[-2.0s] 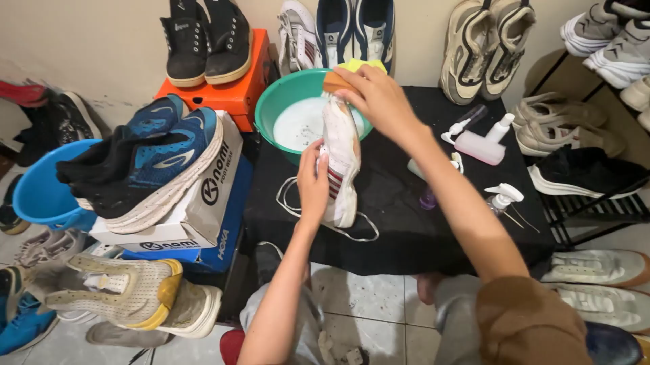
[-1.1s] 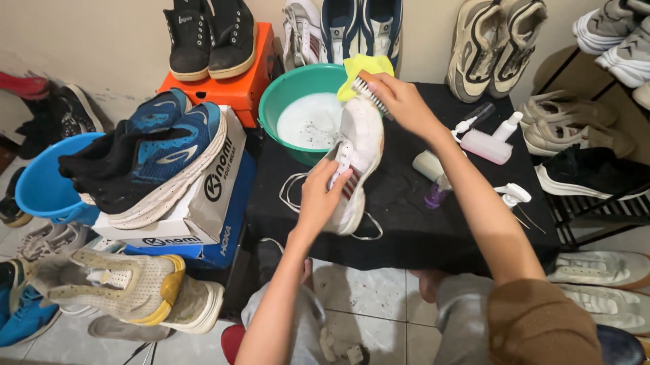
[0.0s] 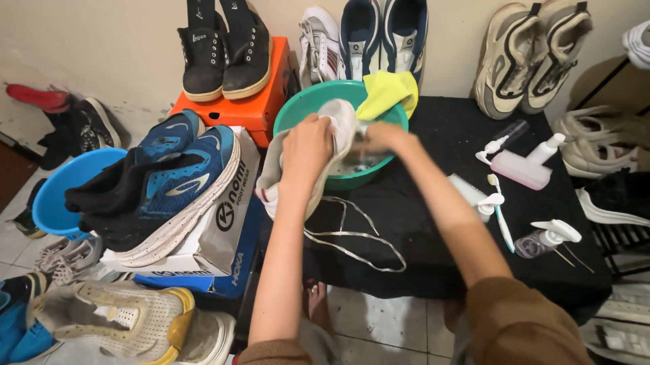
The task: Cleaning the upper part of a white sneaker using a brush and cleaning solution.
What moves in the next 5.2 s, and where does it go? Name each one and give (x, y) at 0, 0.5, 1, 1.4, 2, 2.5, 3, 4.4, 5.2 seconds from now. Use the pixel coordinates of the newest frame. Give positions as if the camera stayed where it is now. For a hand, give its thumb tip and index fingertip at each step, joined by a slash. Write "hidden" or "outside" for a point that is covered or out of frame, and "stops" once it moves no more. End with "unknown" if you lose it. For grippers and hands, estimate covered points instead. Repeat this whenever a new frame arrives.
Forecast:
white sneaker with red stripes: (320, 154) (306, 159) (304, 160) (304, 162) (304, 161) (304, 163) (306, 160) (315, 155) (308, 150)
wooden scrub brush: (360, 140) (358, 106) (356, 103) (355, 100) (359, 112) (363, 122) (376, 123) (366, 135) (341, 95)
left hand: (329, 130)/(327, 134) (333, 134)/(332, 134) (330, 135)/(329, 135) (330, 140)/(327, 140) (328, 137)/(326, 137) (331, 138)/(328, 138) (332, 137)/(331, 134) (324, 128)/(322, 127) (298, 113)/(298, 117)
right hand: (361, 153)/(370, 147) (356, 113)/(370, 113) (366, 136)/(379, 128) (365, 107)/(369, 92) (369, 148)/(371, 143) (373, 138)/(364, 114) (388, 119)/(385, 114) (375, 139)/(369, 126) (352, 112)/(338, 80)

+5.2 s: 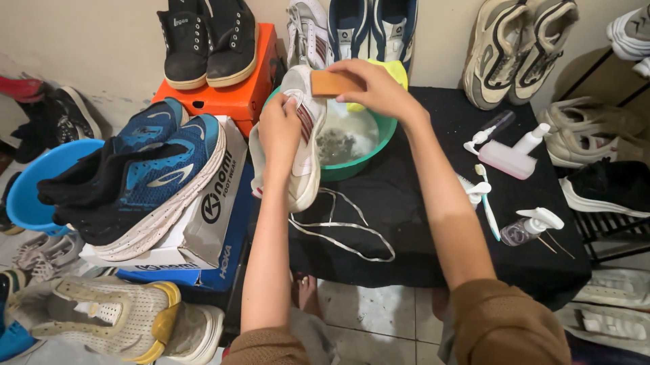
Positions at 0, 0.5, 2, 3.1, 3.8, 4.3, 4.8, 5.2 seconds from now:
white sneaker with red stripes: (301, 140) (293, 112) (270, 93) (271, 96) (267, 96) stops
wooden scrub brush: (334, 84) (353, 107) hidden hidden (324, 99) (330, 103) (339, 108) (360, 117)
left hand: (291, 103)/(290, 107) (270, 90)/(270, 85) (260, 95)/(255, 83) (256, 96)/(250, 83) stops
right hand: (345, 102)/(331, 69) (360, 120)/(356, 100) (349, 138)/(360, 135) (352, 113)/(363, 104) (355, 117)/(364, 104) (356, 145)/(360, 137) (344, 121)/(338, 97) (361, 127)/(364, 110)

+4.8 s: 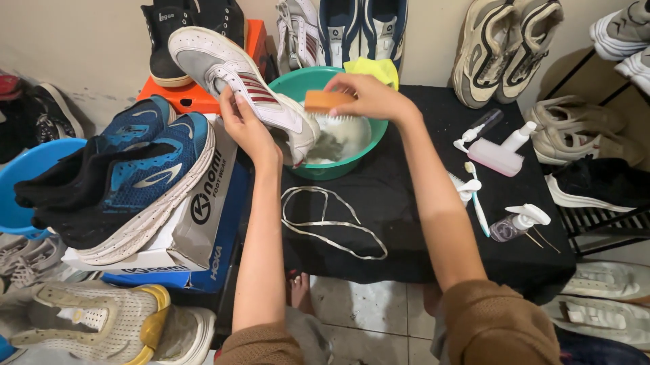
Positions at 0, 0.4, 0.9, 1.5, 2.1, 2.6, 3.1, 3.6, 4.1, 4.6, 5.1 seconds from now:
wooden scrub brush: (327, 102) (349, 112) (343, 106) (336, 87) (339, 98) (333, 101) (331, 98) (329, 96) (347, 112) (338, 84) (326, 90)
right hand: (333, 116)/(326, 92) (350, 122)/(352, 105) (346, 118)/(346, 99) (345, 106)/(341, 79) (347, 111)/(339, 92) (347, 115)/(332, 88) (341, 141)/(342, 133) (332, 111)/(324, 83) (356, 111)/(356, 101) (346, 92)/(343, 79) (332, 98)/(334, 82)

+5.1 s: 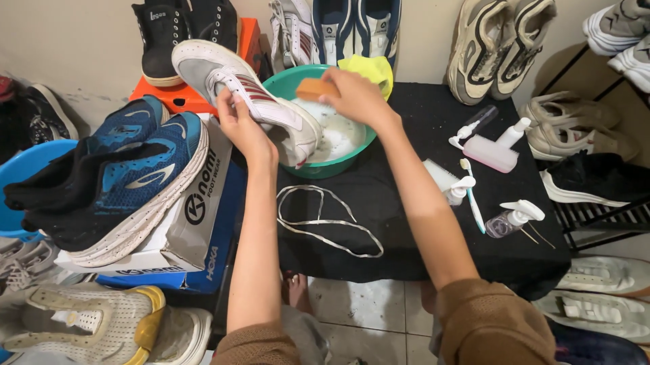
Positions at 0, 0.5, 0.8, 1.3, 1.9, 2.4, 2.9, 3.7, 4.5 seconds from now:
white sneaker with red stripes: (250, 98) (267, 104) (271, 106) (270, 116) (269, 120) (269, 120) (273, 122) (308, 156) (306, 154)
wooden scrub brush: (318, 91) (322, 85) (338, 55) (359, 93) (345, 102) (342, 102) (352, 83) (382, 211) (382, 211)
yellow cloth: (368, 72) (368, 72) (368, 72) (368, 72) (368, 72) (368, 72) (368, 72) (368, 72) (383, 68)
left hand: (238, 96)/(236, 84) (248, 102)/(245, 88) (252, 104)/(248, 91) (249, 109)/(239, 99) (255, 116)/(246, 106) (258, 119)/(249, 107) (262, 120)/(254, 108) (280, 136)/(278, 126) (281, 143)/(278, 134)
right hand: (324, 99)/(326, 83) (332, 80)/(334, 79) (347, 62)/(353, 52) (365, 94)/(370, 87) (351, 100)/(354, 94) (352, 92)/(348, 91) (349, 76)/(348, 79) (382, 176)/(384, 162) (393, 69)/(407, 66)

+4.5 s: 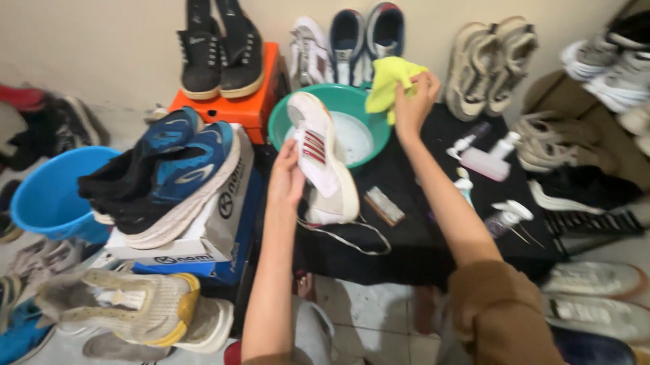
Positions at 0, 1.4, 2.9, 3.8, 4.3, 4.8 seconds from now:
white sneaker with red stripes: (319, 158) (328, 178) (319, 176) (327, 171) (324, 175) (315, 176)
yellow cloth: (391, 84) (425, 325) (364, 278) (358, 259) (378, 207) (367, 228)
left hand: (297, 148)/(295, 140) (360, 198)/(314, 196) (314, 211)/(310, 218) (309, 215)/(297, 221) (312, 210)/(301, 218) (306, 210)/(301, 222)
right hand: (397, 86)/(410, 83) (356, 234)/(385, 215) (335, 219)/(337, 197) (333, 238)/(327, 216) (358, 171)/(363, 151) (348, 199)/(335, 186)

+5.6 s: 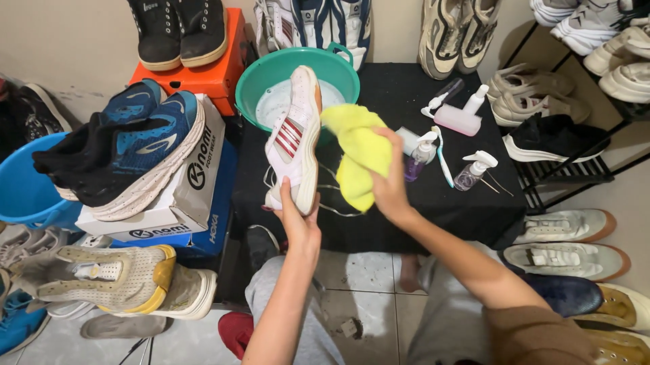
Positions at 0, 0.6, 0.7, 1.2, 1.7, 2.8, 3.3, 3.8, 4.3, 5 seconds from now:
white sneaker with red stripes: (295, 140) (297, 132) (297, 134) (294, 140) (302, 146) (309, 144) (300, 129) (307, 138) stops
yellow cloth: (359, 152) (313, 191) (311, 193) (369, 136) (328, 87) (326, 86) (294, 154) (371, 85) (343, 108) (356, 207)
left hand: (285, 174)/(275, 190) (283, 178)/(295, 174) (284, 177)/(297, 172) (296, 173)/(285, 185) (304, 177)/(272, 185) (309, 182)/(271, 184) (299, 175)/(276, 184) (307, 182)/(281, 181) (312, 177)/(272, 181) (305, 178)/(273, 181)
right hand: (368, 173)/(375, 130) (310, 222)/(299, 193) (311, 225)/(299, 198) (393, 111)/(397, 90) (324, 102)/(320, 71) (339, 99)/(329, 66) (336, 145)/(340, 111) (372, 94)/(392, 62) (344, 133)/(338, 104) (359, 214)/(345, 188)

